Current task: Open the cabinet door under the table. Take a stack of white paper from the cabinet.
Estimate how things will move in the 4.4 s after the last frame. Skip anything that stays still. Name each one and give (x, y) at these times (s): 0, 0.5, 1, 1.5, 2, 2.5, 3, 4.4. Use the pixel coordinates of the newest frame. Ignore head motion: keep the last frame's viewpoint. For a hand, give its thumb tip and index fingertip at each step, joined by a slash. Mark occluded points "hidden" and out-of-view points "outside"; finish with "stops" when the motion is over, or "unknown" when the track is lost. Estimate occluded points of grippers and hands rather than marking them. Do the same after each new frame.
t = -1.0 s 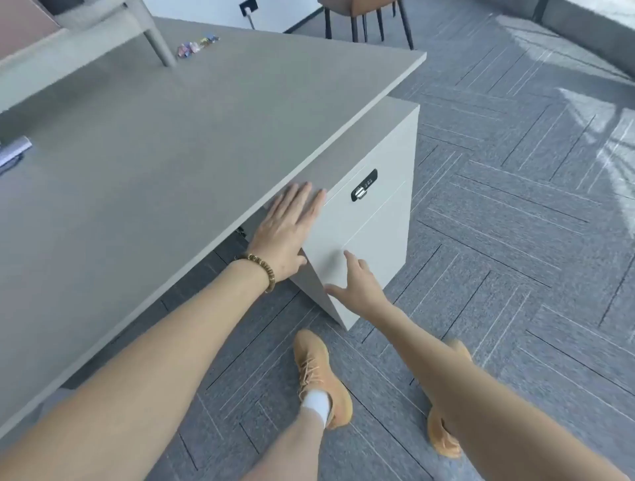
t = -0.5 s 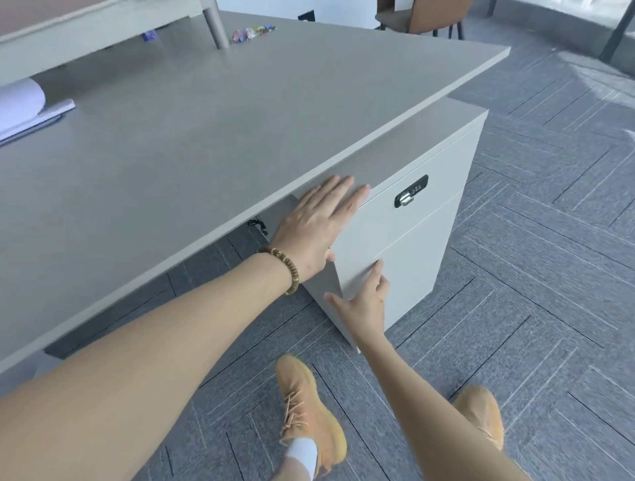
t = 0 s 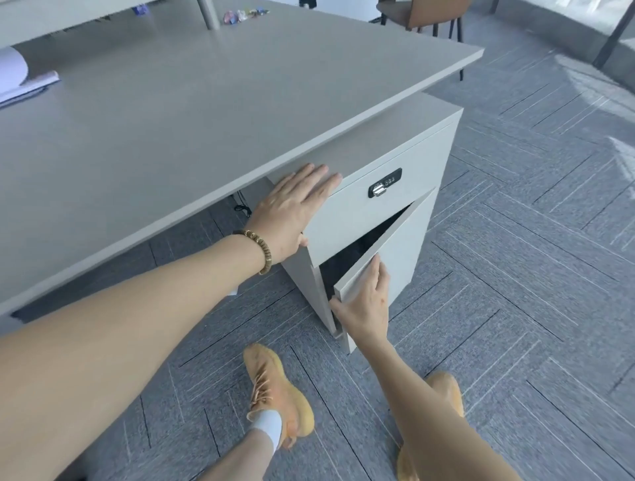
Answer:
light gray cabinet door: (391, 263) (436, 288) (469, 276) (486, 272) stops
stack of white paper: hidden (353, 275) (353, 275) (353, 275) (353, 275) (353, 275) (354, 276) (374, 307)
left hand: (304, 239)/(333, 171) (330, 249)/(331, 172) (343, 250)/(330, 183) (385, 294)/(363, 261) (365, 295)/(341, 275) (357, 301)/(326, 291) (359, 300)/(328, 292) (368, 329)/(355, 337)
right hand: (331, 298)/(374, 255) (475, 350)/(467, 285) (474, 294)/(535, 259) (464, 253)/(506, 221) (393, 280)/(402, 266) (378, 289)/(390, 276) (374, 287)/(385, 275) (394, 315)/(401, 312)

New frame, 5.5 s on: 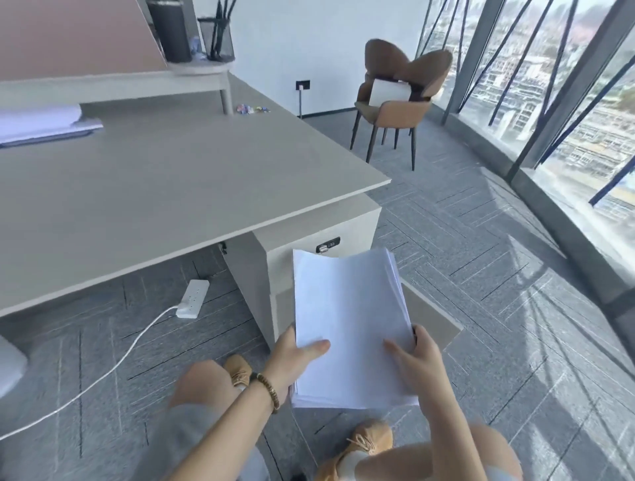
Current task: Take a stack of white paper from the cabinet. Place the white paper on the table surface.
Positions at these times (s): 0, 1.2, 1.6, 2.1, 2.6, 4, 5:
stack of white paper: (350, 329) (177, 102) (154, 115) (148, 102) (155, 112) (248, 136) (251, 129)
left hand: (327, 345)/(322, 328) (151, 151)/(143, 132) (145, 169)/(140, 158) (125, 110)/(113, 99) (143, 140)/(135, 133) (233, 137)/(219, 148) (238, 134)/(218, 144)
right hand: (387, 343)/(395, 338) (226, 123)/(235, 119) (198, 129)/(197, 112) (179, 54)/(188, 37) (190, 92)/(198, 82) (270, 140)/(281, 147) (273, 129)/(288, 125)

